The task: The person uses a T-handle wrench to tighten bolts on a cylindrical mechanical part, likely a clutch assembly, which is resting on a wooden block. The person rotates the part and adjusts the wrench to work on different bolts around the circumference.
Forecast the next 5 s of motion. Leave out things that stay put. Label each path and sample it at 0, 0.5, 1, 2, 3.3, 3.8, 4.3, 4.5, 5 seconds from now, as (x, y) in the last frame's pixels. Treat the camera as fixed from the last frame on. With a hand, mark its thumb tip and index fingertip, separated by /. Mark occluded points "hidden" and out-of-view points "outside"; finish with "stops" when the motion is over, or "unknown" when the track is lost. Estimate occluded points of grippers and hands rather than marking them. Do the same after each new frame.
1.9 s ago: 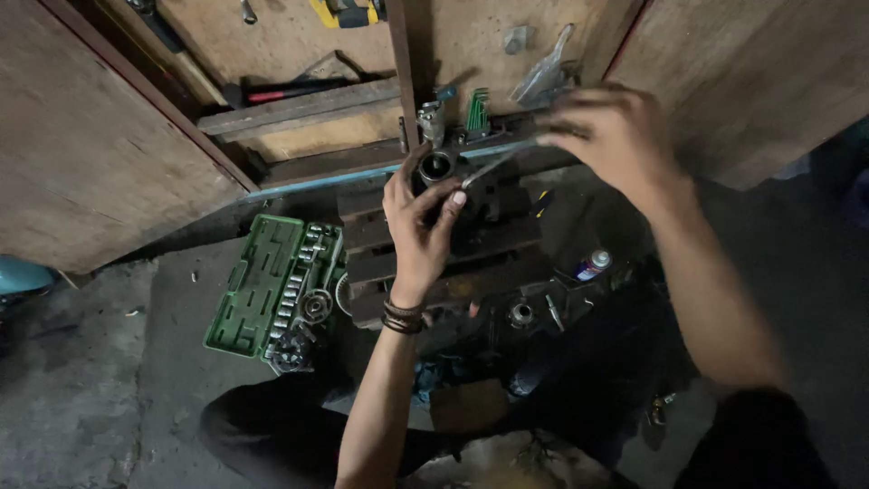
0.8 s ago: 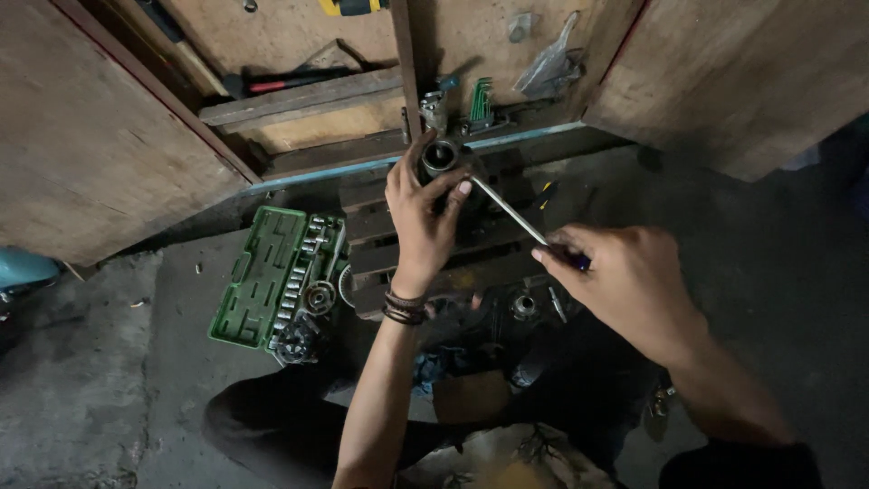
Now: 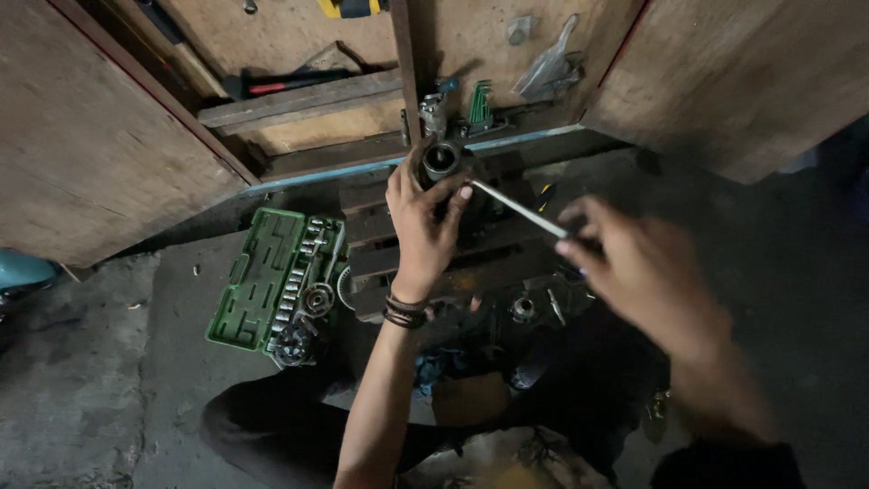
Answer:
L-shaped steel wrench: (523, 212) (481, 143) (452, 143) (598, 223) (536, 237) (566, 179) (541, 209) (534, 214) (532, 219)
cylindrical metal clutch assembly: (445, 190) (446, 190) (445, 193) (448, 194) (454, 198) (456, 206) stops
left hand: (472, 194)/(469, 176) (472, 196)/(468, 180) (474, 195)/(468, 182) (482, 206)/(471, 182) (484, 196)/(468, 160) (482, 200)/(473, 169) (488, 196)/(488, 179) (482, 193)/(486, 178) (479, 205)/(484, 189)
right hand: (568, 248)/(572, 215) (514, 103)/(498, 78) (443, 94)/(427, 92) (549, 173)/(554, 176) (510, 207)/(510, 197) (549, 229)/(576, 236) (589, 250)/(588, 247) (581, 249)/(581, 247) (576, 254)/(592, 264)

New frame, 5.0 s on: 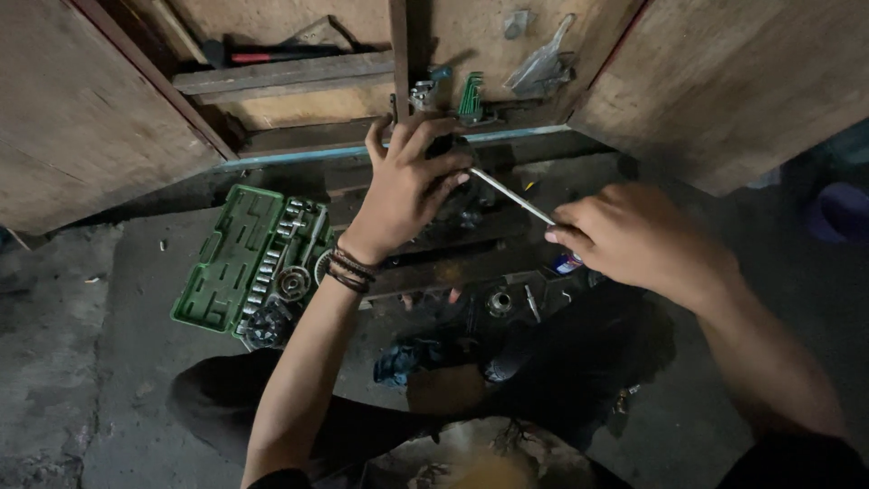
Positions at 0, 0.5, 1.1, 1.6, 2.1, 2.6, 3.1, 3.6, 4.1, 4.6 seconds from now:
L-shaped steel wrench: (516, 198) (513, 194) (457, 122) (453, 123) (505, 134) (520, 176) (515, 189) (462, 120) (447, 117) (505, 140)
left hand: (465, 181)/(470, 165) (460, 182)/(468, 162) (470, 177)/(462, 160) (465, 178)/(459, 157) (461, 169)/(461, 154) (465, 166)/(467, 158) (464, 170)/(466, 159) (461, 179)/(459, 156) (465, 172)/(457, 156) (458, 162)/(458, 155)
right hand: (556, 235)/(571, 245) (562, 229)/(552, 211) (465, 71)/(434, 68) (445, 81)/(425, 66) (535, 119)/(541, 100) (560, 202)/(567, 186) (552, 227)/(555, 207) (475, 87)/(461, 78) (442, 79)/(423, 64) (546, 129)/(545, 115)

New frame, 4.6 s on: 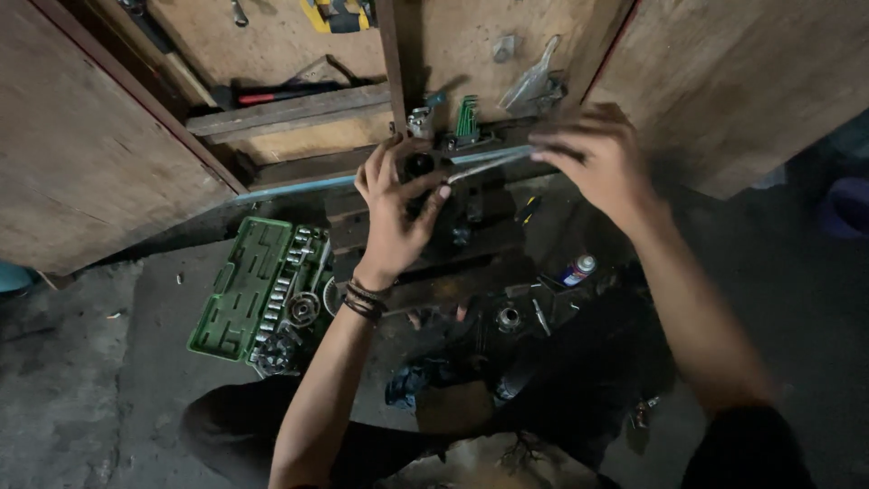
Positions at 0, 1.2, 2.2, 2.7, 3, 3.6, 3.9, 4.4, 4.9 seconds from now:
L-shaped steel wrench: (496, 162) (485, 238) (465, 138) (438, 145) (464, 138) (538, 207) stops
left hand: (451, 185)/(451, 178) (456, 189)/(460, 182) (456, 197)/(453, 176) (457, 193)/(450, 174) (462, 196)/(454, 171) (465, 200)/(455, 173) (464, 190)/(456, 166) (465, 187)/(460, 169) (480, 199)/(461, 169)
right hand: (534, 149)/(533, 136) (508, 307)/(500, 269) (491, 98)/(483, 91) (414, 100)/(397, 90) (482, 98)/(470, 88) (501, 213)/(505, 210) (505, 210)/(508, 209) (499, 208)/(504, 207) (505, 211)/(513, 203)

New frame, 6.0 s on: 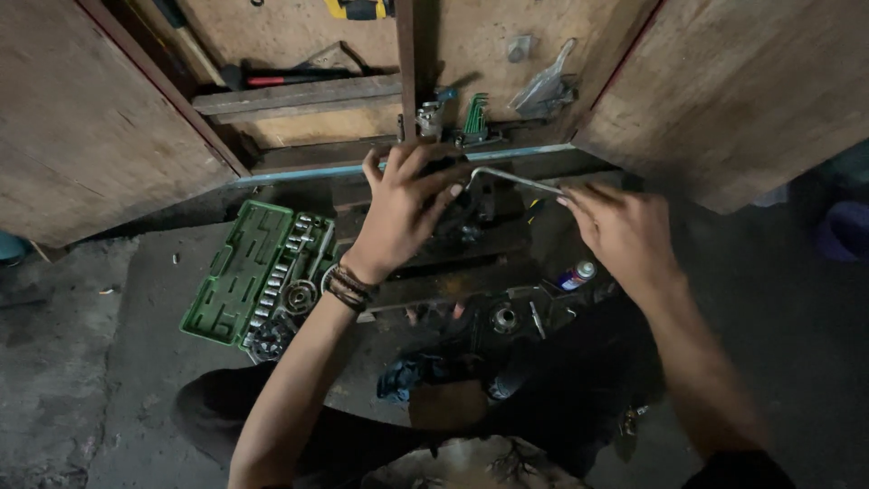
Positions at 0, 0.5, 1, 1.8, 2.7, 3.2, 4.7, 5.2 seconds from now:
L-shaped steel wrench: (520, 181) (519, 191) (517, 177) (457, 140) (502, 149) (511, 221) (477, 139) (445, 134)
left hand: (462, 189)/(471, 172) (467, 185)/(467, 177) (465, 185)/(467, 177) (461, 192)/(454, 167) (457, 175)/(451, 171) (467, 186)/(469, 176) (459, 198)/(461, 176) (456, 188)/(449, 169)
right hand: (567, 199)/(562, 194) (568, 205)/(567, 204) (572, 177)/(565, 171) (458, 97)/(434, 83) (538, 134)/(538, 126) (543, 267)/(545, 259) (505, 110)/(490, 94) (440, 84)/(421, 73)

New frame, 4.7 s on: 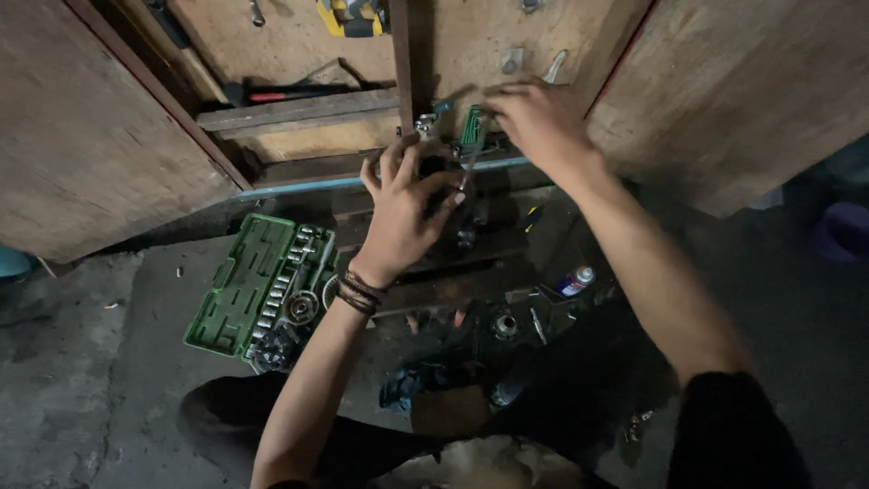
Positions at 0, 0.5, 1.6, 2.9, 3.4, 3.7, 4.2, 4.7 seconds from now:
L-shaped steel wrench: (477, 147) (445, 142) (494, 277) (473, 178) (464, 167) (462, 169) (507, 172) (570, 262)
small thin metal pin: hidden hidden hidden (374, 255) (375, 254) (376, 255) (374, 254) (360, 274)
left hand: (460, 203)/(461, 182) (456, 193)/(449, 175) (411, 295)/(411, 288) (372, 267)/(383, 261) (377, 265)/(382, 261) (377, 267)/(380, 262) (375, 268)/(378, 260) (377, 278)/(377, 279)
right hand: (503, 119)/(488, 104) (440, 95)/(421, 85) (487, 288)/(488, 268) (469, 165)/(468, 152) (463, 127)/(462, 115) (457, 131)/(458, 118) (536, 117)/(536, 99) (592, 230)/(613, 241)

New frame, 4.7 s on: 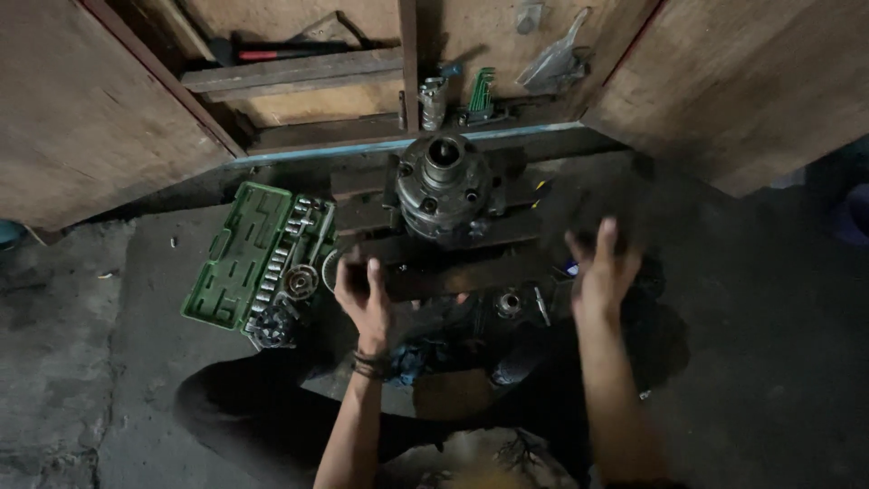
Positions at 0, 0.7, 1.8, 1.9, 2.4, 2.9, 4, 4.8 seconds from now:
L-shaped steel wrench: (584, 244) (422, 300) (438, 287) (444, 288) (456, 296) (459, 299) (463, 301) (458, 291)
small thin metal pin: (357, 255) hidden (492, 257) (481, 262) (479, 276) (476, 288) (475, 291) (471, 280)
left hand: (375, 259)/(375, 260) (414, 303)/(423, 304) (433, 300)/(437, 303) (437, 304)/(443, 306) (450, 311)/(450, 305) (455, 313)/(454, 305) (458, 307)/(453, 321) (459, 300)/(457, 294)
right hand: (612, 212)/(632, 223) (472, 311)/(458, 301) (493, 264)/(493, 256) (480, 270)/(479, 261) (478, 291)/(481, 278) (486, 300)/(480, 281) (487, 290)/(480, 278) (480, 277)/(475, 271)

